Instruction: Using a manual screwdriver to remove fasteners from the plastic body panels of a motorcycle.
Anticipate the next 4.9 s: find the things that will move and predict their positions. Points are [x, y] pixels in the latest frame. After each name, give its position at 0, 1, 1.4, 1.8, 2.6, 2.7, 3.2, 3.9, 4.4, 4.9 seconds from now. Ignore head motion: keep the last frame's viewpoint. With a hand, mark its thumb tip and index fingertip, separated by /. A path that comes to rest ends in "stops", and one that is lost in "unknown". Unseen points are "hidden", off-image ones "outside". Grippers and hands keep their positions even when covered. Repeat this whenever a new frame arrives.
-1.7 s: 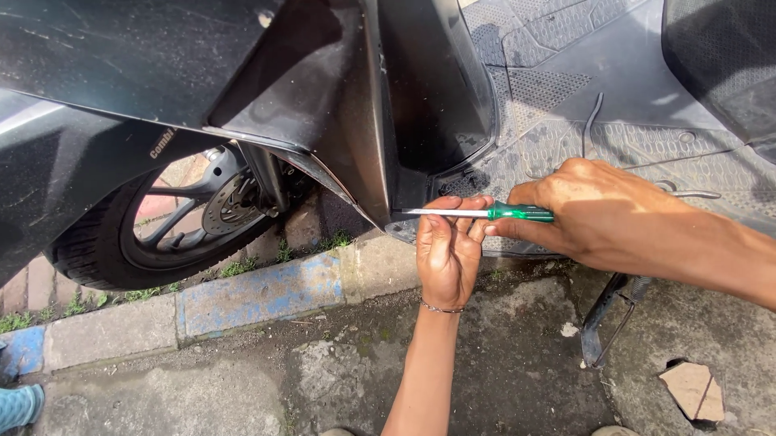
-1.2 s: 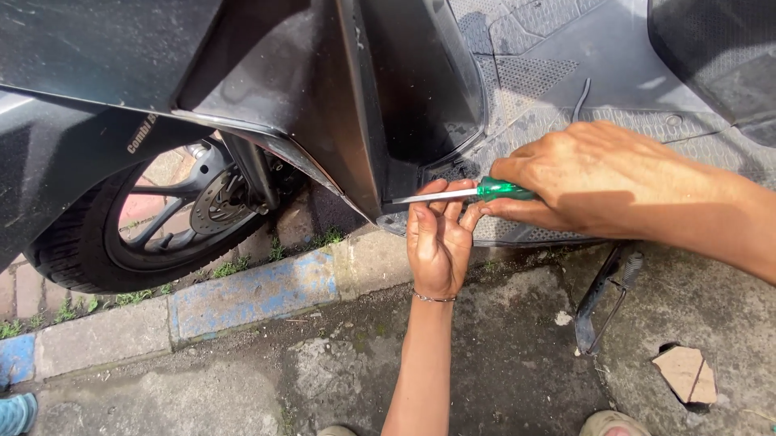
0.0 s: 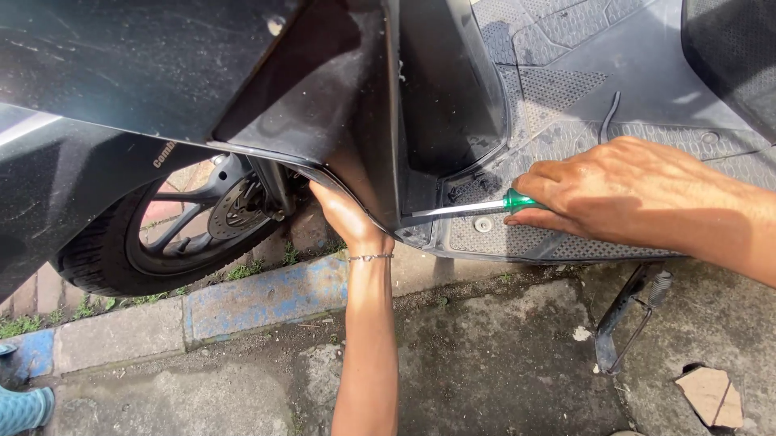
green-handled screwdriver: [501, 203] [507, 200] [661, 100] [633, 95] [601, 100] [600, 102] [605, 93] outside outside hidden
left hand: [307, 159]/[333, 125] [308, 192]/[308, 180] [475, 248]/[473, 233] [484, 217]/[480, 220] [464, 210]/[471, 200] [461, 211]/[468, 200] [591, 234]/[599, 224] unknown
right hand: [522, 228]/[548, 196] [515, 226]/[545, 215] [676, 131]/[687, 125] [665, 133]/[644, 75] [623, 132]/[623, 126] [621, 136]/[627, 130] [628, 126]/[622, 105] outside outside unknown

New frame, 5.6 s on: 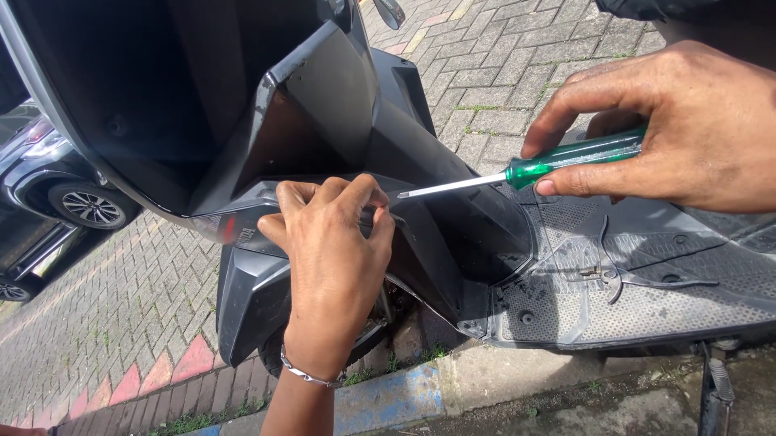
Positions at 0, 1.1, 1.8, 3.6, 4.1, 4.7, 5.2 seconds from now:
green-handled screwdriver: [507, 176] [512, 183] [483, 103] [471, 123] [499, 92] [452, 118] [438, 131]
left hand: [378, 218]/[385, 213] [360, 221]/[387, 229] [372, 218]/[373, 204] [525, 423]/[553, 411] unknown
right hand: [542, 194]/[533, 163] [544, 204]/[535, 173] [547, 80]/[554, 36] [512, 38]/[547, 9] [533, 11]/[531, 22] [482, 38]/[520, 4] [475, 61]/[508, 18]

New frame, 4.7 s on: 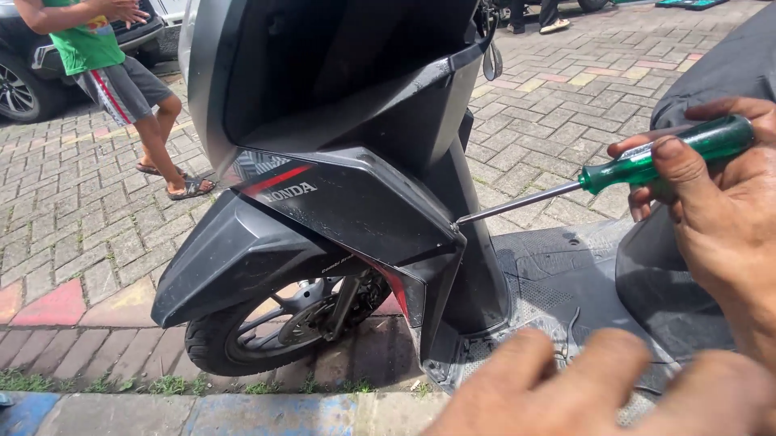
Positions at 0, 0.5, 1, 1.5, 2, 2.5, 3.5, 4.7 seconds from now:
green-handled screwdriver: [583, 182] [579, 187] [581, 189] [577, 189] [564, 171] [573, 172] [555, 169] [577, 168]
left hand: outside/[607, 385] [453, 208]/[445, 211] [431, 209]/[447, 205] [453, 215]/[450, 216] [497, 238]/[480, 217] [494, 236]/[480, 225] [489, 214]/[494, 222] [505, 219]/[506, 200]
right hand: [659, 133]/[698, 124] [657, 148]/[695, 130] [657, 145]/[693, 132] [653, 149]/[692, 128] [631, 97]/[674, 76] [704, 122]/[691, 45] [697, 110]/[702, 10] [767, 30]/[703, 88]

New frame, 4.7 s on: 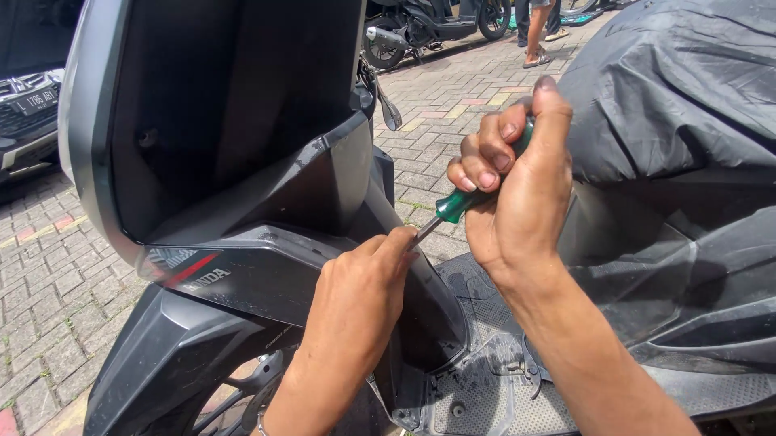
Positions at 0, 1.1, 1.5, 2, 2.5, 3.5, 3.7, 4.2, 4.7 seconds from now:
green-handled screwdriver: [443, 214] [441, 223] [432, 218] [427, 218] [422, 218] [410, 216] [410, 217] [398, 212] [408, 204]
left hand: [413, 261]/[410, 243] [384, 274]/[403, 257] [398, 257]/[398, 265] [404, 252]/[401, 250] [410, 260]/[408, 223] [398, 248]/[401, 243] [393, 253]/[400, 241] [390, 249]/[379, 256] [391, 254]/[384, 256]
right hand: [540, 90]/[514, 137] [508, 183]/[495, 123] [496, 179]/[490, 76] [486, 154]/[483, 108] [471, 160]/[498, 117] [460, 155]/[451, 89] [475, 158]/[461, 67] [432, 137]/[450, 88] [454, 145]/[456, 85]

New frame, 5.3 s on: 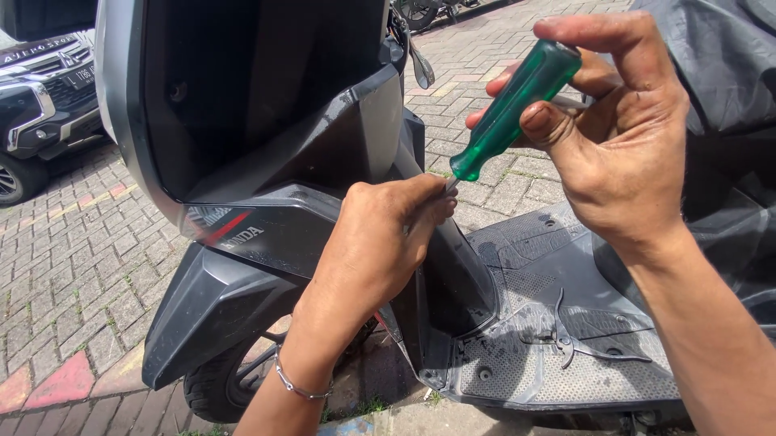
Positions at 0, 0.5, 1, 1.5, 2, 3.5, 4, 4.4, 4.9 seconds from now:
green-handled screwdriver: [460, 173] [472, 173] [488, 179] [458, 167] [445, 174] [477, 176] [446, 170] [464, 169] [539, 162]
left hand: [450, 203]/[429, 222] [434, 214]/[433, 230] [438, 213]/[439, 244] [418, 228]/[421, 178] [352, 278]/[363, 239] [407, 237]/[419, 199] [315, 259]/[365, 220] [379, 242]/[386, 197] [503, 360]/[506, 347]
right hand: [519, 107]/[552, 43] [522, 106]/[575, 50] outside/[548, 29] outside/[543, 87] [535, 10]/[526, 77] [602, 3]/[564, 93] [481, 73]/[503, 113] [507, 29]/[524, 84] unknown

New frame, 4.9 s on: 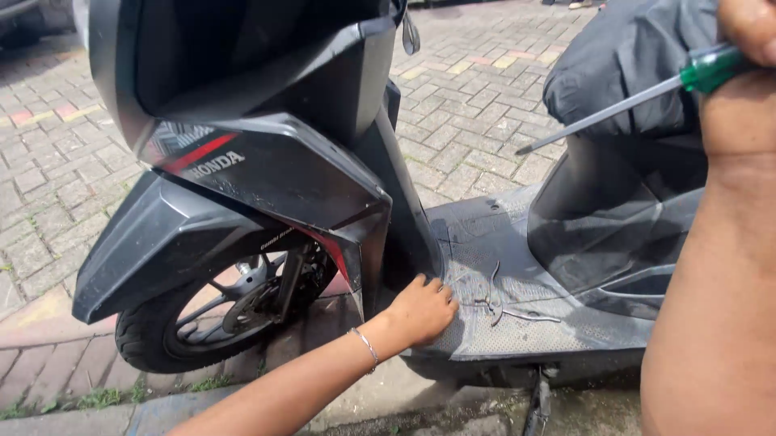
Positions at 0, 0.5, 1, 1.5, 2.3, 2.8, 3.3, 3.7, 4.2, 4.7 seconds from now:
green-handled screwdriver: [528, 117] [665, 102] [592, 111] [516, 97] [356, 91] [385, 69] [383, 75] [391, 109] [388, 118] [388, 119]
small metal screw: hidden hidden hidden [201, 61] [175, 82] [160, 61] [186, 47] [190, 43] [222, 53] [223, 54]
left hand: [450, 314]/[454, 304] [408, 314]/[414, 318] [431, 312]/[446, 299] [210, 76]/[199, 70] [198, 86]/[174, 84] [173, 76]/[164, 65] [184, 57]/[196, 37] [191, 56]/[203, 30] [221, 67]/[233, 42] [221, 69]/[230, 45]

